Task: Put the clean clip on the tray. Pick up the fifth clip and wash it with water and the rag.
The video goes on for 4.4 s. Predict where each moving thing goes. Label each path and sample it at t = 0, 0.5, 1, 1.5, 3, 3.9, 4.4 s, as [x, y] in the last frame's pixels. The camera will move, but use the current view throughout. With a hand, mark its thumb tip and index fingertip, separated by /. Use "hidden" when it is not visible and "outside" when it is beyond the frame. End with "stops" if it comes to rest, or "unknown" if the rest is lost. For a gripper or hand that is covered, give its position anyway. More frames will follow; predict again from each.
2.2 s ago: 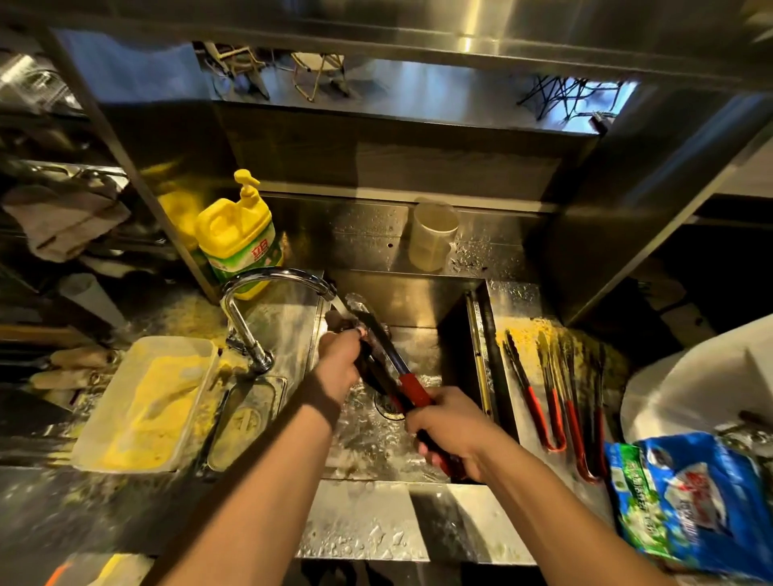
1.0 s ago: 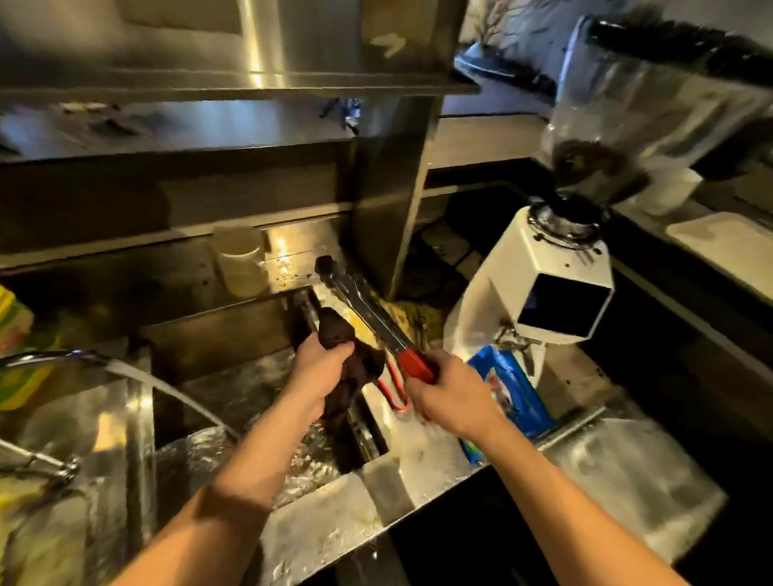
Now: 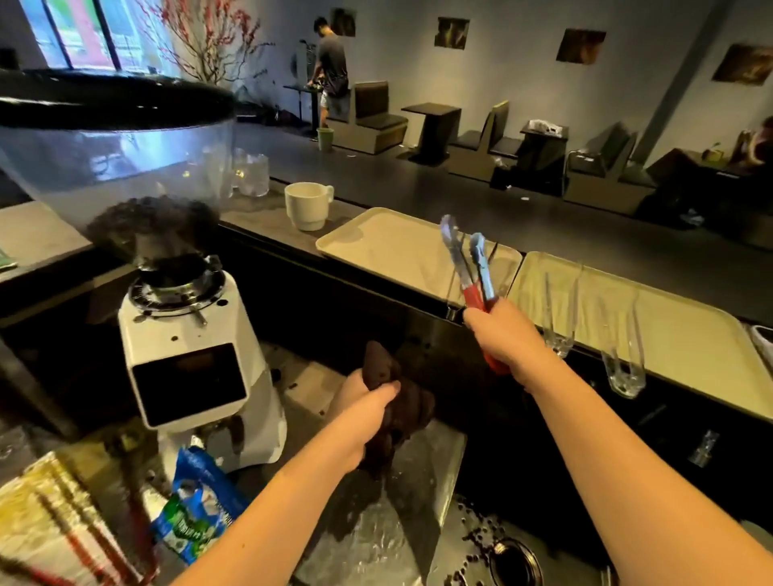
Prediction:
dark brown rag: [396, 405] [367, 377] [336, 387] [172, 555] outside outside outside
large red-handled steel tongs: [476, 288] [410, 271] [418, 255] stops
large red-handled steel tongs: [115, 532] [115, 532] [115, 532] [115, 532] outside outside outside
left hand: [396, 379]/[394, 371] [367, 356]/[371, 345] [335, 370]/[338, 360] [171, 535]/[174, 526] outside outside outside
right hand: [464, 314]/[469, 324] [400, 285]/[411, 287] [370, 267]/[384, 269] [191, 479]/[204, 487] outside outside outside

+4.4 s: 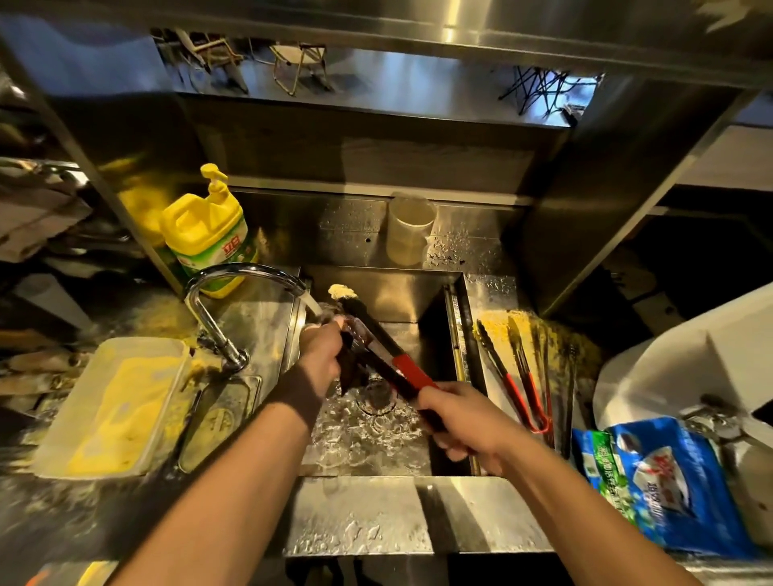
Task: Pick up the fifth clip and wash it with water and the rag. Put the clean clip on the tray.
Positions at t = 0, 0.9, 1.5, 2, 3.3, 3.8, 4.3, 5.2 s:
dark brown rag: [349, 354] [350, 363] [341, 345] [342, 361] outside outside outside [762, 568]
large red-handled steel tongs: [399, 362] [390, 367] [380, 365] [375, 361] outside outside outside outside
left hand: [342, 322]/[343, 323] [348, 334]/[351, 336] [347, 332]/[352, 330] [339, 322]/[339, 321] outside outside outside outside/[772, 549]
right hand: [413, 401]/[414, 412] [406, 418]/[398, 394] [390, 417]/[385, 402] [383, 417]/[381, 406] outside outside outside outside

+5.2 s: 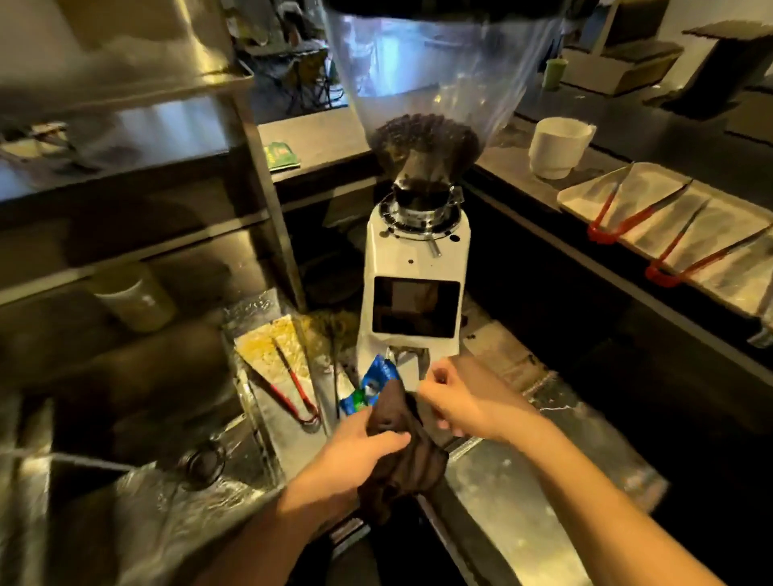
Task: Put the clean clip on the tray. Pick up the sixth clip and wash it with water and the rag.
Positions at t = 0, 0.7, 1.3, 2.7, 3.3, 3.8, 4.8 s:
dark brown rag: [401, 449] [217, 461] [56, 503] [21, 476] [35, 483] [34, 477] [174, 412]
small red-handled tongs: [285, 387] [278, 378] [154, 390] [9, 462] outside outside [165, 381]
left hand: [410, 437]/[408, 428] [218, 441]/[212, 438] [47, 475]/[55, 477] [21, 450]/[23, 454] [23, 458]/[50, 449] [26, 447]/[46, 436] [175, 401]/[177, 392]
right hand: [422, 390]/[434, 406] [280, 406]/[292, 393] [147, 424]/[158, 420] [24, 462]/[31, 495] [25, 505]/[21, 494] [11, 510]/[20, 504] [215, 422]/[215, 412]

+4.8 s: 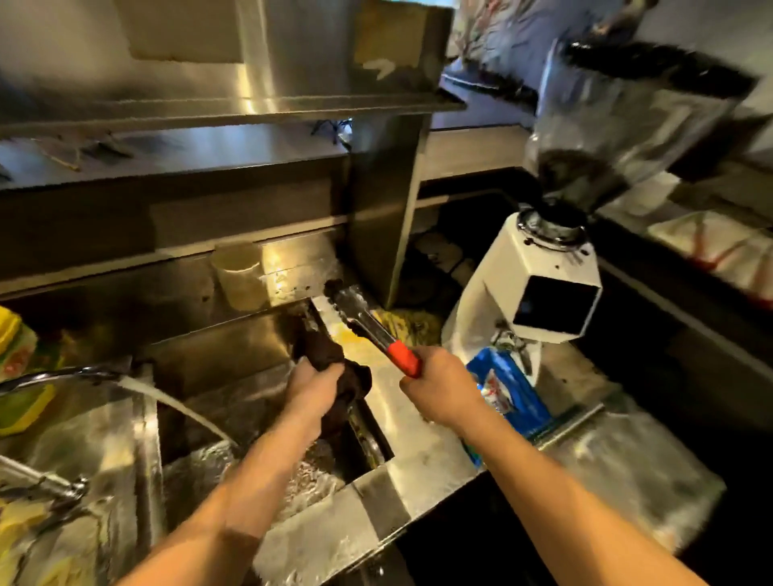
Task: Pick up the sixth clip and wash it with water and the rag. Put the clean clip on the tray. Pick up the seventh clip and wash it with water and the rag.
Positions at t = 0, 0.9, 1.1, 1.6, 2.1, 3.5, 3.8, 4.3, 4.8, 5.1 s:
dark brown rag: [337, 375] outside outside outside outside [369, 417] [330, 414] [193, 435] [217, 411] [220, 405]
small red-handled tongs: [384, 338] outside outside outside outside hidden hidden hidden hidden hidden
all-steel slotted tongs: hidden hidden hidden hidden hidden [421, 354] [389, 354] [230, 395] [205, 407] [206, 400]
left hand: [341, 364]/[337, 357] outside outside outside outside [368, 403]/[369, 402] [327, 400]/[330, 395] [175, 403]/[190, 412] [199, 408]/[208, 393] [211, 397]/[215, 387]
right hand: [406, 380]/[400, 373] outside outside outside outside [420, 378]/[431, 376] [388, 376]/[394, 384] [247, 430]/[238, 434] [220, 435]/[222, 444] [220, 427]/[221, 438]

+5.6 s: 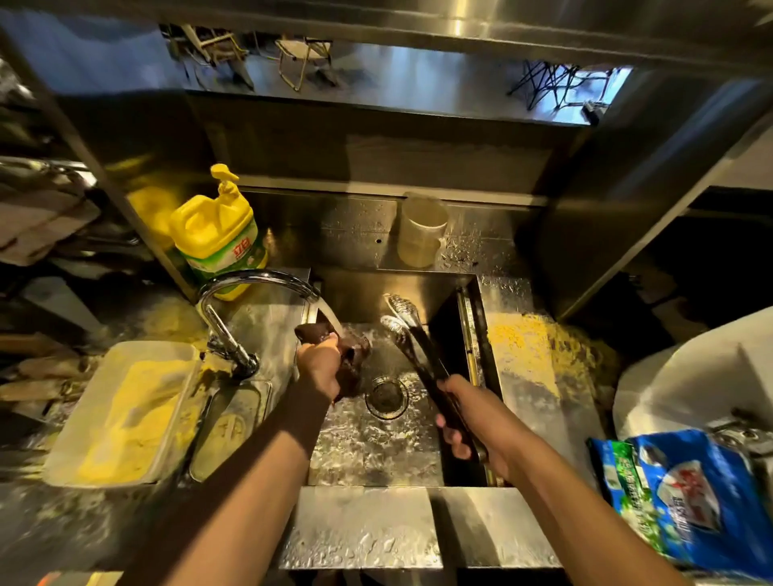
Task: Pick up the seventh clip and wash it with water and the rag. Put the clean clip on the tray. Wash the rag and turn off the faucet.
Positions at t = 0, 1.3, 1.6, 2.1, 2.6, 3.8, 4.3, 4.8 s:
dark brown rag: [339, 356] [379, 357] [375, 354] [367, 398] [585, 434] outside outside outside
all-steel slotted tongs: [432, 369] [387, 361] [382, 363] [470, 352] [723, 426] hidden hidden hidden
left hand: [344, 340]/[341, 341] [368, 345]/[376, 335] [367, 345]/[372, 332] [371, 373]/[367, 377] [601, 420]/[598, 415] unknown
right hand: [435, 385]/[431, 408] [388, 396]/[386, 400] [384, 395]/[382, 397] [486, 396]/[482, 366] [724, 504]/[719, 440] unknown

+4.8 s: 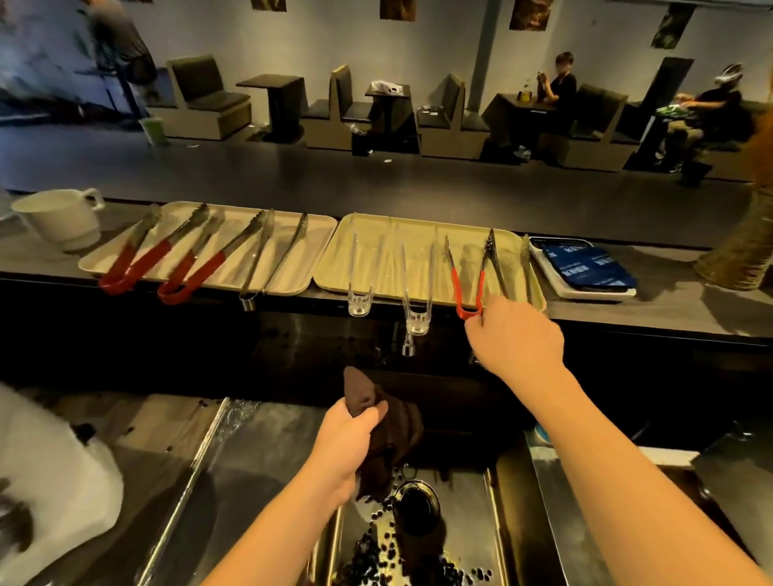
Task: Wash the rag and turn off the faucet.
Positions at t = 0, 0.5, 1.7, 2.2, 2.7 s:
dark brown rag: [384, 429] [193, 514] hidden hidden hidden
left hand: [383, 403]/[387, 398] [186, 491]/[192, 481] unknown
right hand: [478, 312]/[493, 320] [196, 463]/[204, 477] unknown

